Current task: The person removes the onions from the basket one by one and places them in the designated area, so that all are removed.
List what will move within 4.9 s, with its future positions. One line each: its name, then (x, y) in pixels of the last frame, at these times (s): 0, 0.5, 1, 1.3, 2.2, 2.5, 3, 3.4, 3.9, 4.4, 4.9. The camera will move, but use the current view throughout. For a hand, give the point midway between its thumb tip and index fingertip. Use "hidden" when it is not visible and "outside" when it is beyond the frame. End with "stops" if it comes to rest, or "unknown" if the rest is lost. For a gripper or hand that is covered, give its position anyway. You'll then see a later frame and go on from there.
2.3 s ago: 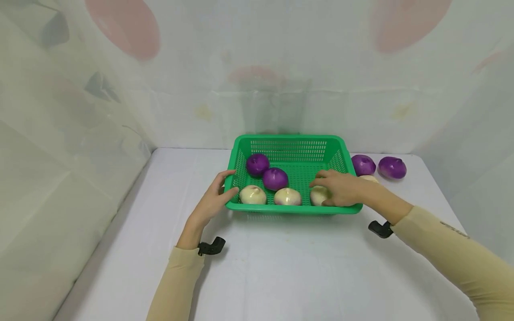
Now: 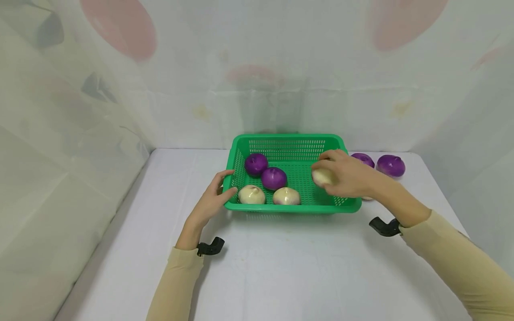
white onion: (324, 177) (337, 173) (355, 169) (363, 170) (386, 173) (391, 176) (396, 181) (397, 184) stops
right hand: (315, 179) (328, 175) (347, 172) (354, 172) (374, 173) (381, 175) (385, 180) (386, 184) (384, 185) (387, 183) (384, 178)

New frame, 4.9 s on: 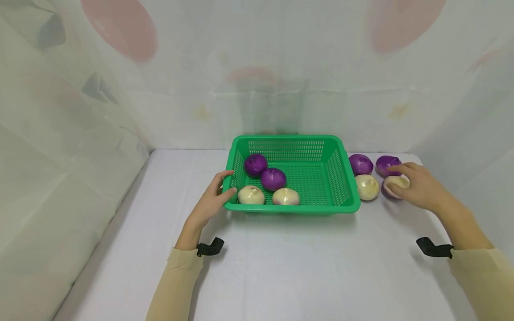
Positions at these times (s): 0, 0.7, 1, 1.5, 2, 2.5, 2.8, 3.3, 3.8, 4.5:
right hand: (383, 179) (369, 179) (361, 182) (348, 184) (342, 186) stops

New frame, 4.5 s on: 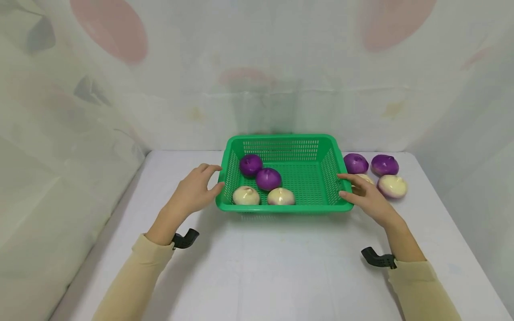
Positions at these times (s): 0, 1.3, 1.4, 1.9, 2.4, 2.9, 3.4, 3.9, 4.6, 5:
white onion: (246, 197) (246, 197) (246, 197) (249, 195) (249, 194) (250, 190) (252, 181) (239, 172) (215, 163) (204, 162)
left hand: (216, 177) (245, 190) (246, 191) (248, 191) (251, 195) (250, 193) (252, 185) (238, 176) (214, 165) (203, 164)

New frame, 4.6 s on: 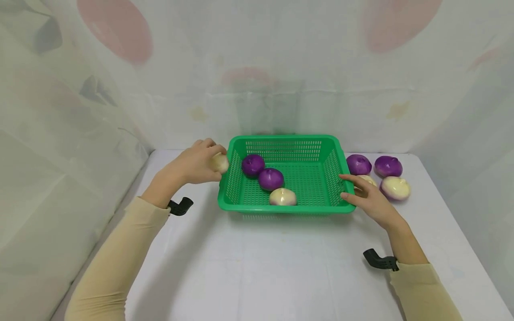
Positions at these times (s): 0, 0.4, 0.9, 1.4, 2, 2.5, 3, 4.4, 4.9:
white onion: (217, 163) (206, 162) (205, 164) (208, 167) (211, 170) stops
left hand: (216, 165) (205, 164) (203, 167) (208, 166) (216, 170) (212, 166) (207, 157) (252, 155) (265, 161)

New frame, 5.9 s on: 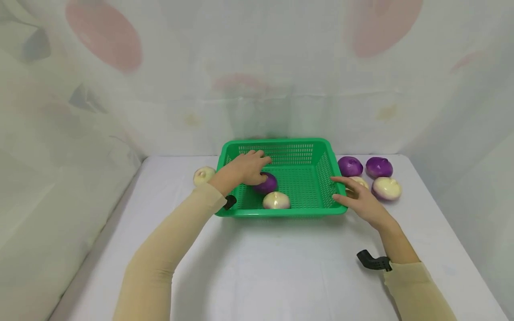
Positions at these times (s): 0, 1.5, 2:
purple onion: (265, 184) (267, 176) (264, 167)

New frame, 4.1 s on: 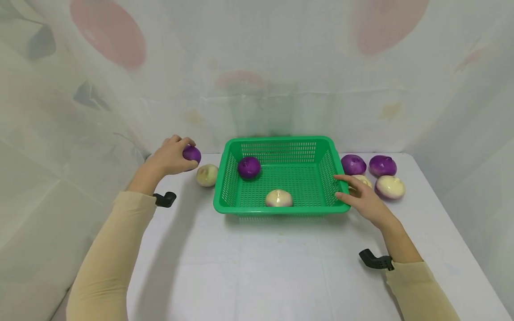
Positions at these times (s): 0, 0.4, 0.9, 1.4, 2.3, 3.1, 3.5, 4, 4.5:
purple onion: (190, 156) (184, 162) (182, 170) (185, 174) stops
left hand: (188, 155) (182, 161) (181, 168) (184, 171) (182, 169) (191, 157) (203, 154) (218, 159) (234, 164)

